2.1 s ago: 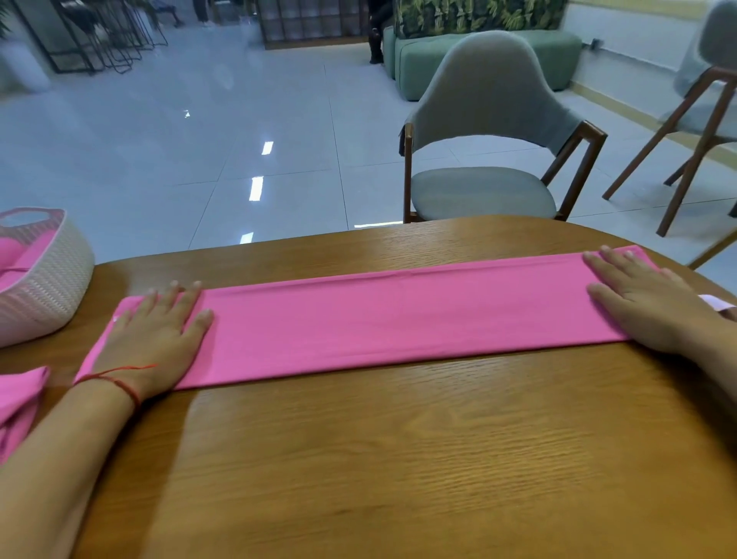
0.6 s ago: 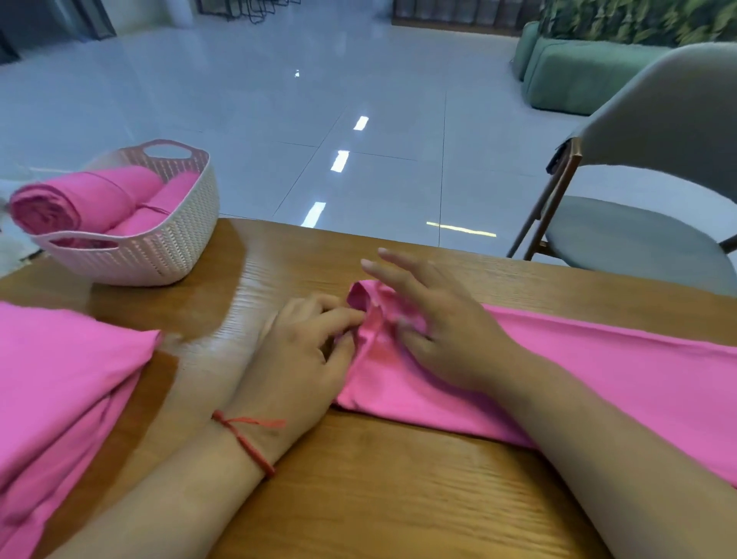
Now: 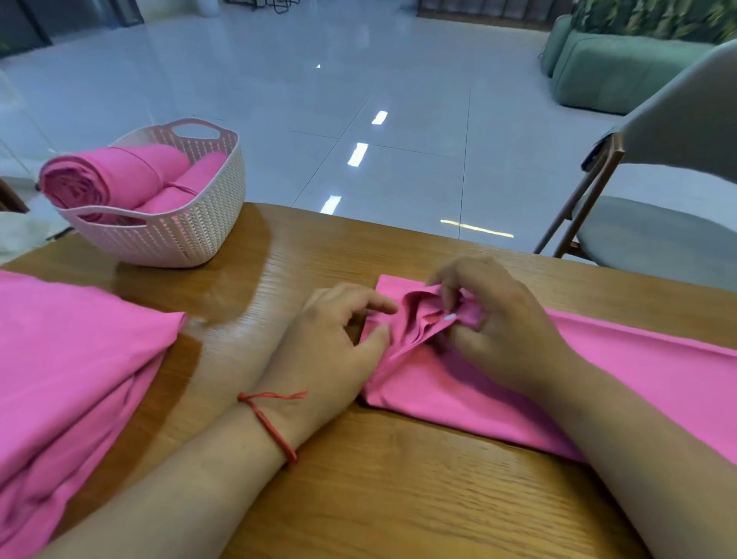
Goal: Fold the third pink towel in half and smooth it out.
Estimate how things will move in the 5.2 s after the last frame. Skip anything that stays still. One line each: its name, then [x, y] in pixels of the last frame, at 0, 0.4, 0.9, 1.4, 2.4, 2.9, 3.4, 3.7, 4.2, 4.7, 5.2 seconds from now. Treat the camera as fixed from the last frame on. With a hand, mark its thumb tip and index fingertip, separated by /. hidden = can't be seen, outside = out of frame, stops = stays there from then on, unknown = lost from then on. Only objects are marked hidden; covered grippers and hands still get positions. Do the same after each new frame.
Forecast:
pink towel: [622, 390] [623, 389] [621, 388] [619, 389] [620, 384] [618, 384] [622, 382] [647, 391] [647, 391] [646, 391] [573, 365]
left hand: [378, 326]/[391, 304] [348, 313]/[359, 280] [393, 342]/[396, 302] [356, 340]/[372, 290] [359, 349]/[394, 321] [328, 323]/[337, 341] [326, 284]/[345, 263] [354, 312]/[386, 300] [451, 338]/[447, 305] [448, 324]/[436, 274] [526, 350]/[501, 322]
right hand: [448, 327]/[449, 307] [465, 337]/[433, 328] [446, 341]/[397, 308] [451, 332]/[436, 322] [445, 345]/[431, 330] [449, 346]/[432, 332] [438, 330]/[424, 265] [440, 300]/[439, 255] [461, 346]/[450, 304] [699, 409]/[671, 335] [722, 442]/[698, 358]

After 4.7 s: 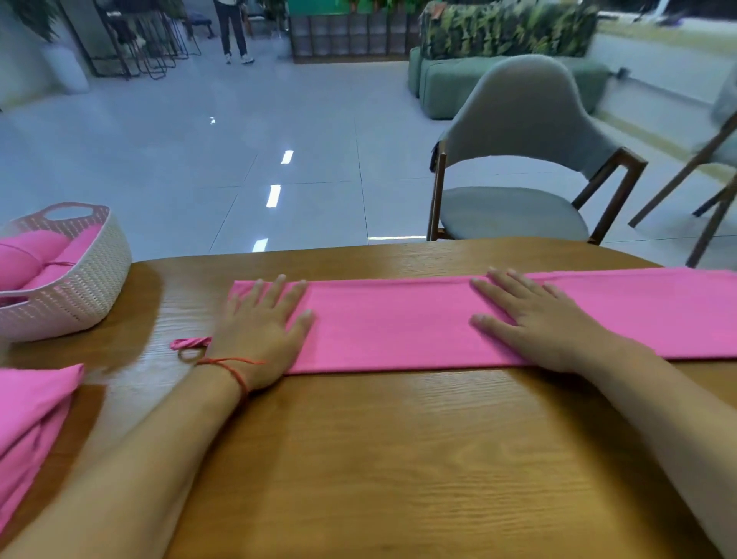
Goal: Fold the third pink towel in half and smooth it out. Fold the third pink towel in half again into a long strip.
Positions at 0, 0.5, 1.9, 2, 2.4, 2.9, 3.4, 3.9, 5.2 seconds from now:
pink towel: [484, 320] [434, 318] [409, 397] [408, 394] [413, 389] [412, 405] [417, 418] [425, 416] [423, 422]
left hand: [314, 310]/[305, 277] [362, 310]/[356, 298] [431, 303]/[431, 277] [429, 335]/[426, 302] [453, 550]/[443, 450] outside outside outside outside
right hand: [475, 314]/[468, 274] [488, 330]/[483, 284] [427, 395]/[432, 337] [453, 409]/[452, 353] [478, 454]/[496, 450] [506, 523]/[500, 517] outside outside outside

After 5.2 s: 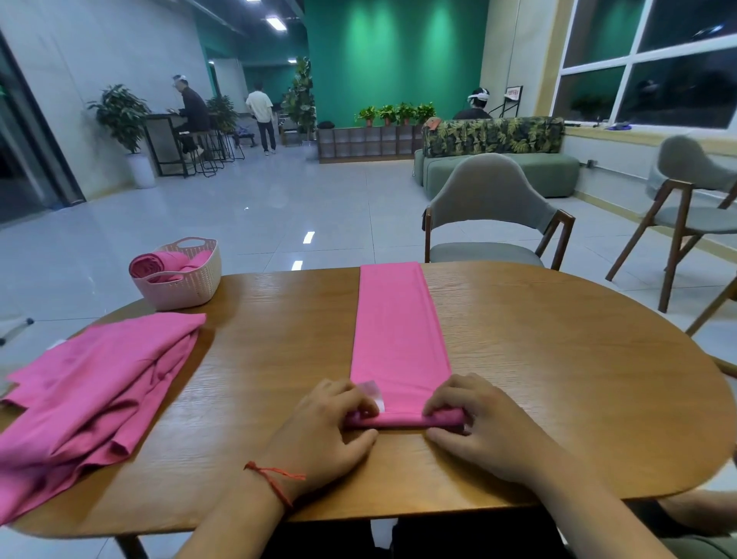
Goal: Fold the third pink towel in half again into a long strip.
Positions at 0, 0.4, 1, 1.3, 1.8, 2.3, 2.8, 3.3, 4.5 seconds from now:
left hand: [375, 430]/[375, 417] [374, 399]/[370, 399] [360, 400]/[358, 403] [358, 403]/[368, 412] [361, 410]/[371, 397] [360, 403]/[356, 388] [355, 397]/[348, 405] [359, 404]/[360, 389] [357, 393]/[360, 398]
right hand: [432, 432]/[427, 420] [429, 406]/[426, 404] [436, 406]/[452, 411] [449, 407]/[439, 408] [431, 417]/[431, 406] [436, 402]/[435, 398] [444, 398]/[455, 401] [445, 415]/[441, 398] [453, 404]/[452, 402]

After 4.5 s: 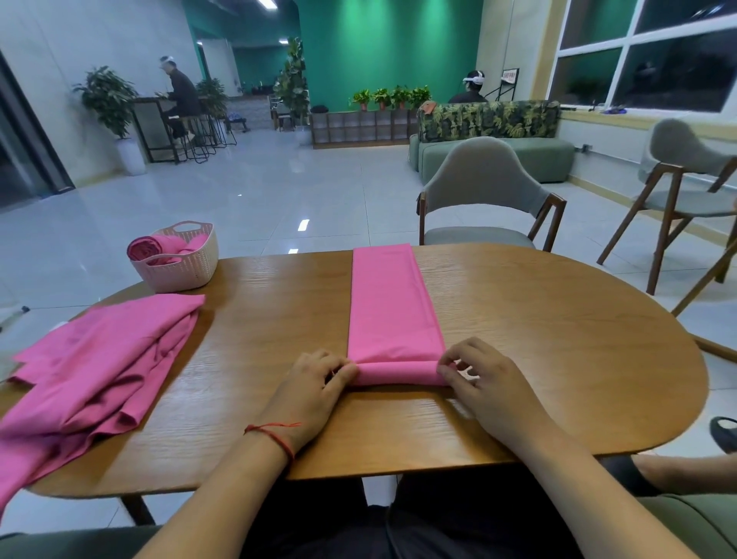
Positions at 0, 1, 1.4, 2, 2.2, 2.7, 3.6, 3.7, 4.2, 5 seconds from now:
left hand: [353, 365]/[356, 371] [356, 364]/[356, 350] [356, 332]/[349, 347] [363, 365]/[372, 345] [363, 359]/[365, 338] [365, 353]/[363, 357] [357, 357]/[356, 350] [357, 354]/[356, 354] [355, 341]/[352, 362] [358, 342]/[356, 346]
right hand: [444, 374]/[443, 371] [432, 346]/[443, 354] [428, 329]/[443, 340] [430, 359]/[427, 339] [430, 351]/[429, 337] [435, 350]/[437, 353] [426, 366]/[424, 343] [427, 363]/[427, 344] [428, 352]/[430, 353] [425, 359]/[428, 334]

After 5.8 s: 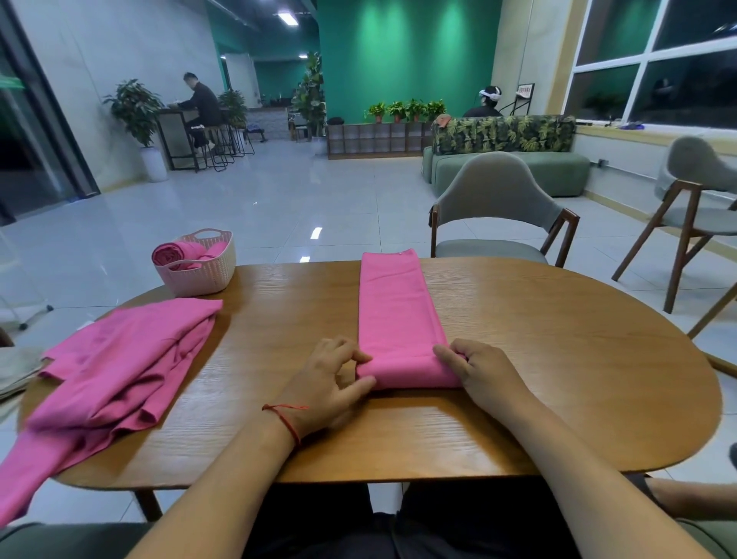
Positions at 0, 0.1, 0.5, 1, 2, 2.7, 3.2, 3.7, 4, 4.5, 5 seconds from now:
pink towel: [401, 326] [401, 327] [400, 324] [399, 332] [401, 336] [401, 338] [413, 342] [410, 344] [409, 347] [407, 347] [402, 352]
left hand: [368, 376]/[369, 363] [373, 382]/[370, 361] [367, 356]/[368, 360] [363, 357]/[366, 365] [367, 364]/[369, 370] [374, 375]/[369, 359] [375, 388]/[369, 355] [370, 347]/[364, 373] [364, 351]/[368, 364] [389, 382]/[374, 372] [366, 351]/[358, 380]
right hand: [437, 346]/[457, 372] [438, 346]/[458, 371] [429, 365]/[442, 347] [439, 348]/[463, 376] [425, 366]/[443, 378] [419, 377]/[442, 360] [436, 354]/[472, 384] [443, 361]/[449, 369] [442, 354]/[463, 382] [456, 346]/[465, 376] [440, 356]/[443, 375]

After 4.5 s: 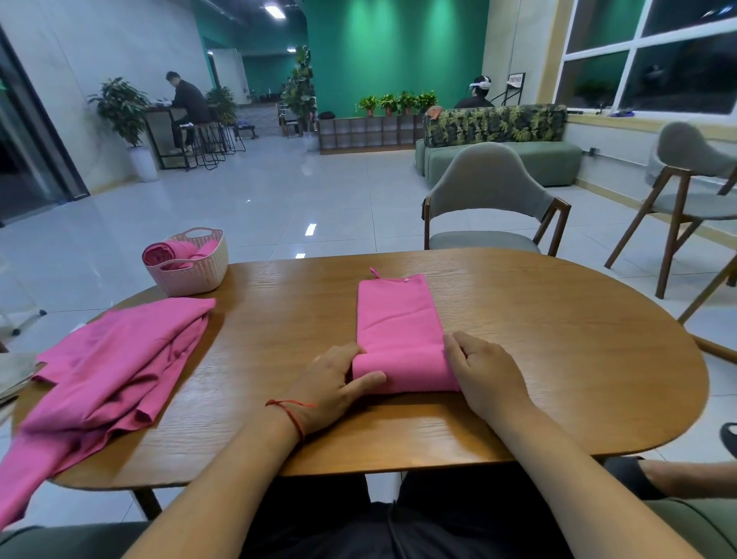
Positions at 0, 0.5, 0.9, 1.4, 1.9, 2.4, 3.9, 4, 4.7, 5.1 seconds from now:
pink towel: [400, 339] [395, 344] [397, 341] [389, 347] [393, 344] [392, 352] [392, 363] stops
left hand: [382, 373]/[368, 365] [359, 344]/[352, 373] [377, 362]/[364, 357] [351, 338]/[356, 373] [367, 349]/[361, 361] [346, 342]/[349, 366] [355, 333]/[366, 363] [356, 334]/[366, 370] [361, 334]/[364, 360] [358, 334]/[364, 359]
right hand: [448, 336]/[458, 366] [432, 347]/[436, 365] [437, 330]/[452, 361] [424, 344]/[431, 360] [429, 324]/[440, 355] [414, 348]/[426, 362] [421, 355]/[422, 358] [420, 353]/[424, 364] [426, 350]/[425, 352] [424, 336]/[435, 367]

